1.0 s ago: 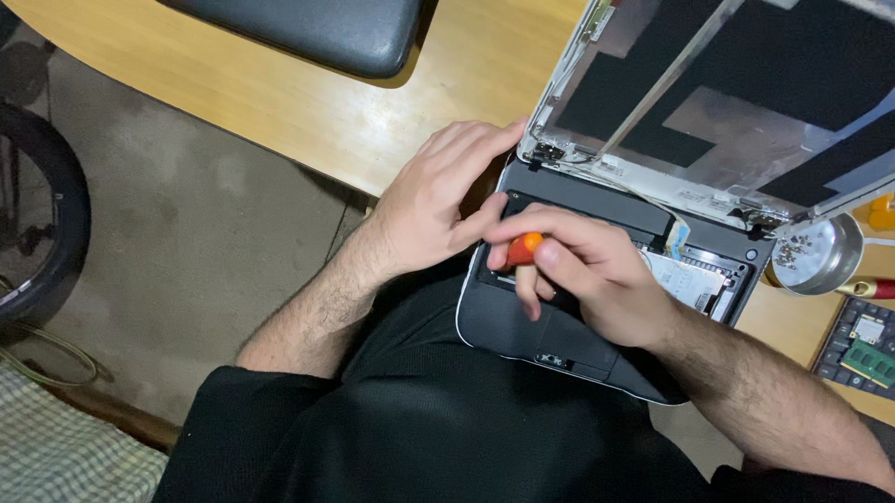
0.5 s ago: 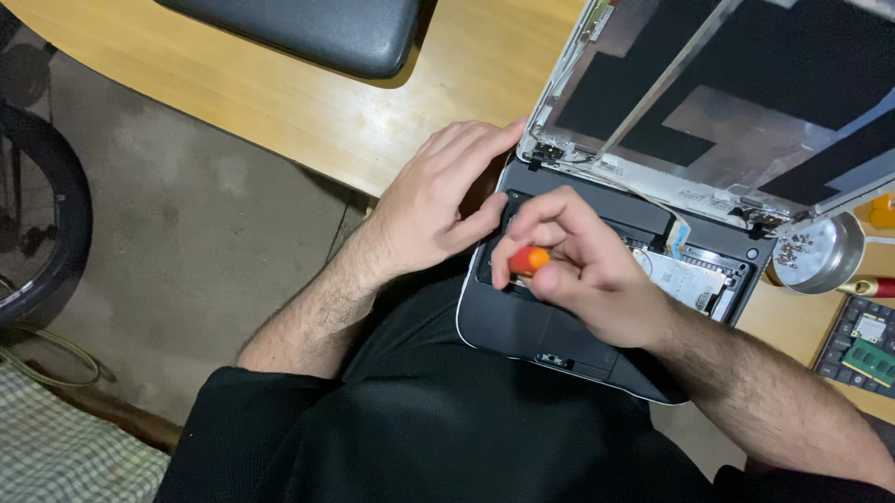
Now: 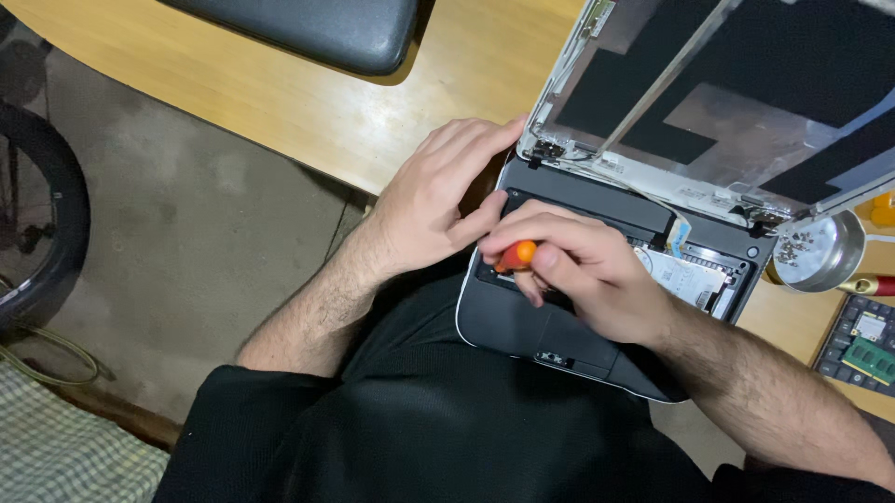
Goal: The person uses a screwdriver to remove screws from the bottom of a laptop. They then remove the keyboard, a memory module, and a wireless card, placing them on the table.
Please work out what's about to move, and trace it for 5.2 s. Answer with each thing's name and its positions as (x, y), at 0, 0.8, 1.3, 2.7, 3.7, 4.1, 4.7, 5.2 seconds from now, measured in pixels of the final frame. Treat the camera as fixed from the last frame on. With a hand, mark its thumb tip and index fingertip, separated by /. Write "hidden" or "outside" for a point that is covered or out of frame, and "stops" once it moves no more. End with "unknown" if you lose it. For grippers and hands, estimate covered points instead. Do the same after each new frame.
orange-red screwdriver: (516, 256) (546, 244) (844, 284) (878, 339) (894, 265) (892, 272) (860, 264) (878, 269)
open, partly disassembled laptop: (646, 200) (647, 200) (645, 193) (636, 197) (618, 190) (620, 192) (626, 195) (629, 191)
left hand: (501, 190)/(525, 126) (502, 190)/(525, 126) (507, 190)/(524, 121) (499, 187)/(518, 112) (486, 189)/(519, 108) (487, 188)/(523, 106) (490, 189)/(531, 105) (491, 187)/(529, 101)
right hand: (535, 250)/(486, 250) (563, 246)/(545, 228) (750, 290)/(822, 253) (849, 318)/(840, 312) (823, 254)/outside (815, 252)/outside (785, 251)/(891, 240) (828, 250)/outside

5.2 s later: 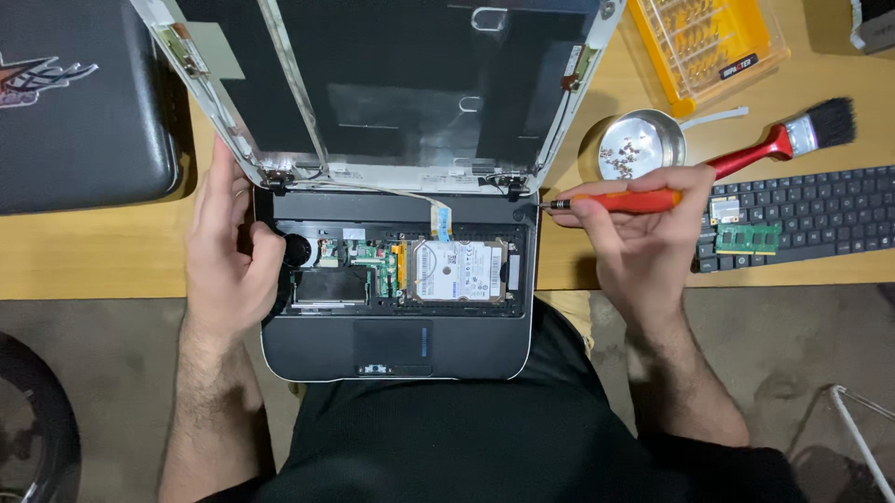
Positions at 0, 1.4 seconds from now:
orange-red screwdriver: (615, 203) (571, 329)
left hand: (255, 222)/(222, 138) (246, 192)/(221, 126)
right hand: (578, 196)/(630, 184) (555, 320)/(538, 300)

